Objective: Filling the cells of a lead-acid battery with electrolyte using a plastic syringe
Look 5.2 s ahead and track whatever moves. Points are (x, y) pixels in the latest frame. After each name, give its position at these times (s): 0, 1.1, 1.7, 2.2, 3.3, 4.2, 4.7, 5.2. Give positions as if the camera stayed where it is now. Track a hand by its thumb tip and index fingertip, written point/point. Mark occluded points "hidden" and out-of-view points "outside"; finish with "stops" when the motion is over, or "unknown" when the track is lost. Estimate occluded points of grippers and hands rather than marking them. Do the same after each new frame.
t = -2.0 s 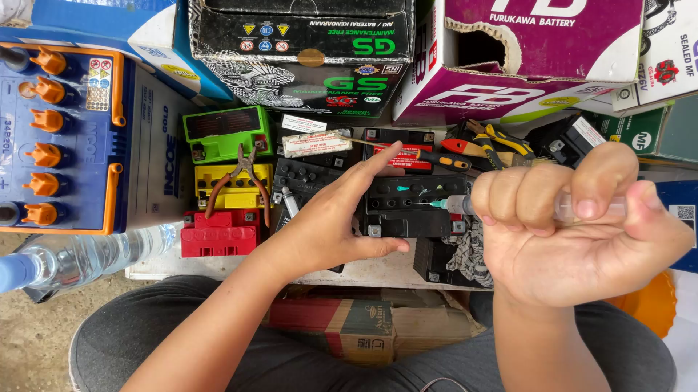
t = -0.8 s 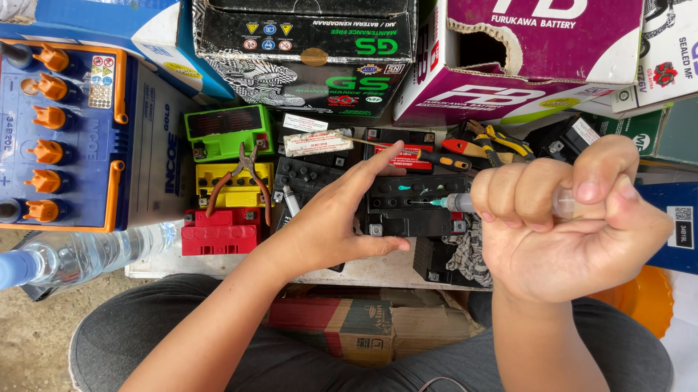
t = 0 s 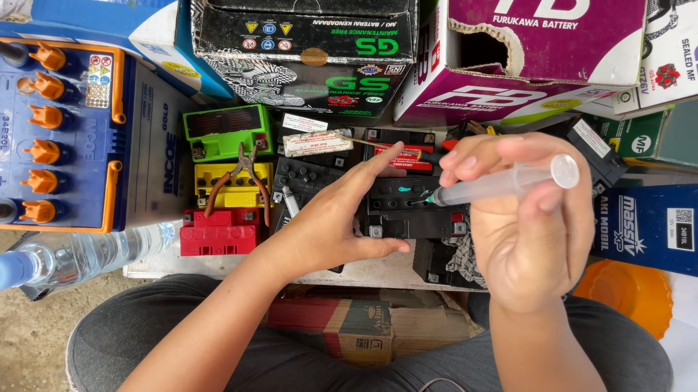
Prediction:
clear plastic syringe with needle: (504, 184) (478, 169) (468, 169) (524, 182) (512, 196) (508, 198) (618, 254) outside
left hand: (405, 253)/(399, 147) (404, 253)/(398, 147) (404, 252)/(397, 148) (404, 253)/(398, 146) (404, 253)/(398, 147) (405, 251)/(398, 147) (415, 250)/(389, 155) (503, 379)/(536, 346)
right hand: (552, 192)/(507, 157) (538, 166)/(495, 153) (532, 165)/(478, 154) (632, 189)/(559, 174) (603, 180)/(535, 180) (594, 187)/(537, 179) (618, 261)/(636, 247) outside

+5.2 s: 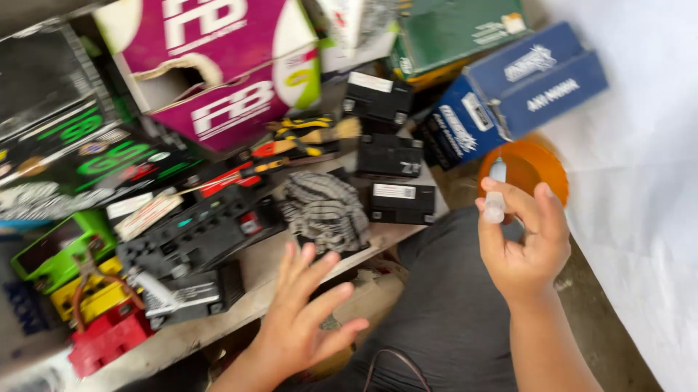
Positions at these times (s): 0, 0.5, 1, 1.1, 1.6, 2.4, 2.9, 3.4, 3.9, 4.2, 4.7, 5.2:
clear plastic syringe with needle: (496, 194) (576, 189) (541, 186) (539, 186) (533, 184) (530, 182) (527, 183) (526, 180) (522, 180) (520, 179) (517, 181) (515, 183)
left hand: (365, 326)/(348, 287) (551, 281)/(557, 237) (530, 229)/(526, 199) (519, 222)/(518, 200) (504, 212)/(508, 200) (509, 207)/(513, 198) (508, 196)/(506, 191) (505, 188)/(514, 182) (503, 187)/(507, 179) (501, 190)/(503, 180) stops
right hand: (495, 202)/(546, 189) (561, 208)/(607, 182) (524, 210)/(566, 175) (523, 206)/(564, 175) (519, 202)/(554, 173) (520, 200)/(543, 175) (507, 197)/(513, 182) (506, 194)/(514, 179) (508, 192)/(513, 176) (505, 196)/(511, 178) stops

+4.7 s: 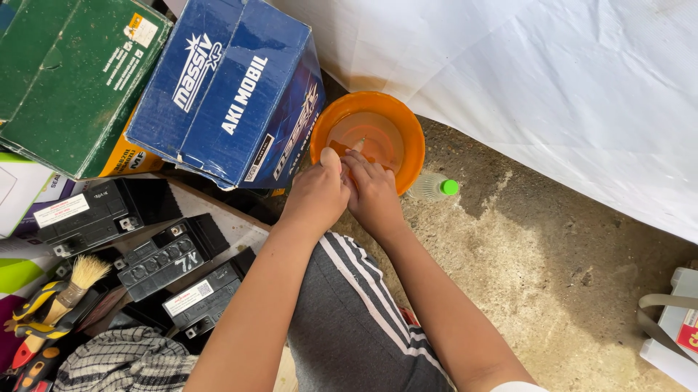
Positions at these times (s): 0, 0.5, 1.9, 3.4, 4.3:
clear plastic syringe with needle: (353, 154) (347, 162) (340, 168) stops
left hand: (340, 182)/(337, 172) (332, 189)/(328, 180) (324, 199)/(315, 186) stops

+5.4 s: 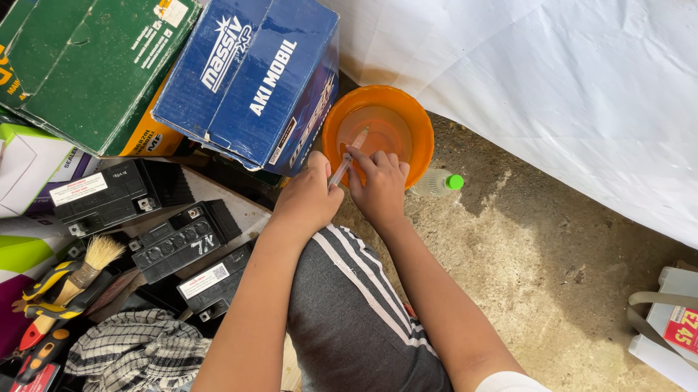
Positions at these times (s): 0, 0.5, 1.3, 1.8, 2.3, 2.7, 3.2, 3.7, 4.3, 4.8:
clear plastic syringe with needle: (348, 158) (349, 158) (334, 169) (139, 339) outside outside outside outside outside outside
left hand: (334, 187)/(327, 177) (333, 187)/(328, 177) (313, 210)/(299, 183) (172, 376)/(46, 369) outside outside outside outside outside outside
right hand: (350, 168)/(350, 150) (351, 165)/(349, 149) (342, 172)/(338, 155) (173, 319)/(148, 300) outside outside outside outside stops

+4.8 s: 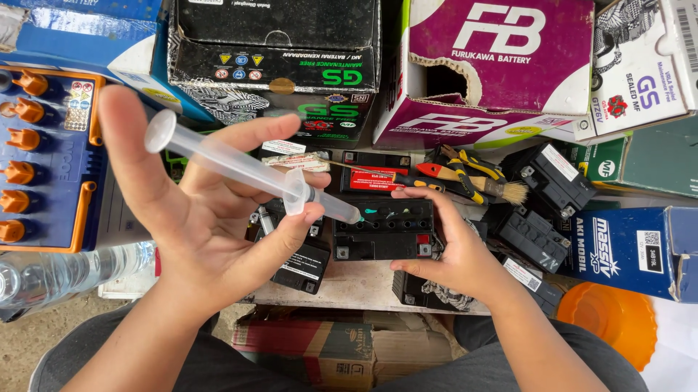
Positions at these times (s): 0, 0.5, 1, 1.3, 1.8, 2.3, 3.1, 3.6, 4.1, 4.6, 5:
clear plastic syringe with needle: (270, 181) (277, 197) (281, 215) (282, 216) (284, 218) (281, 224) (283, 227) (284, 228) (285, 225) (284, 224) (292, 209)
left hand: (310, 215)/(110, 121) (311, 222)/(128, 148) (312, 230)/(116, 198) (311, 234)/(136, 191) (318, 230)/(165, 194) (312, 236)/(280, 165) (188, 216)/(297, 195) (179, 216)/(296, 198) (318, 225)/(198, 180) (199, 191)/(285, 130) (320, 227)/(129, 165)

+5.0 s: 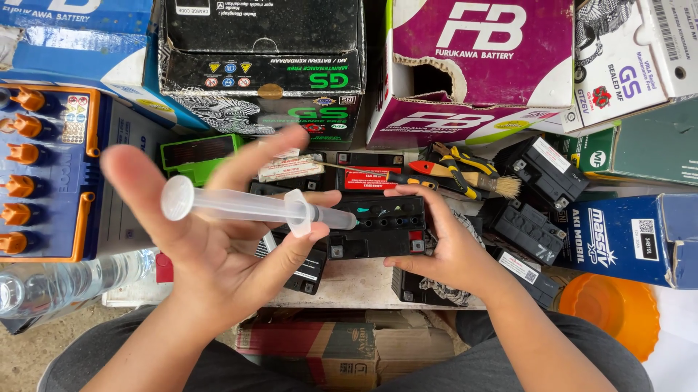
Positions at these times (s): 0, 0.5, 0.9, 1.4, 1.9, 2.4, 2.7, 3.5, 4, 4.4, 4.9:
clear plastic syringe with needle: (277, 210) (274, 222) (277, 223) (276, 224) (275, 225) (274, 225) (276, 227) (276, 230) (275, 222) (264, 218) (273, 228)
left hand: (309, 228)/(112, 174) (305, 242)/(210, 126) (308, 235)/(152, 209) (307, 234)/(195, 194) (262, 240)/(273, 170) (301, 238)/(196, 190) (307, 241)/(206, 196) (303, 246)/(248, 178) (305, 224)/(170, 216) (298, 221)/(147, 207) (246, 243)/(257, 182)

